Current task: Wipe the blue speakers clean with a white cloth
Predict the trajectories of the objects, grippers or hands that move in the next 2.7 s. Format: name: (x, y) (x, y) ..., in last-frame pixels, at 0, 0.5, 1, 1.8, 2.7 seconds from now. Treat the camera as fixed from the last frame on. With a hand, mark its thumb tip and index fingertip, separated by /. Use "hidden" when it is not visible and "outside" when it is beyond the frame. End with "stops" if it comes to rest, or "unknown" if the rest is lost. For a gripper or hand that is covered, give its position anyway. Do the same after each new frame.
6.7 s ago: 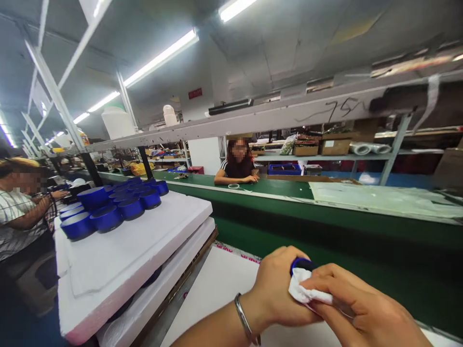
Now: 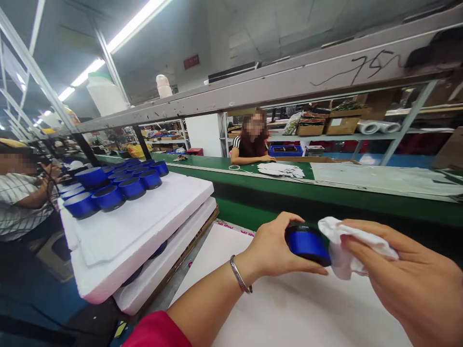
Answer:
blue round speaker: (307, 244) (295, 230) (294, 248) (286, 220) (306, 233)
white cloth: (349, 245) (368, 248) (323, 240) (356, 239) (367, 244)
left hand: (337, 282)/(304, 223) (285, 205)/(302, 224) (294, 231)/(306, 237) (310, 240)/(285, 208) (327, 257)/(309, 216)
right hand: (340, 232)/(347, 224) (354, 226)/(353, 221) (335, 240)/(319, 230) (349, 223)/(343, 221) (360, 226)/(358, 224)

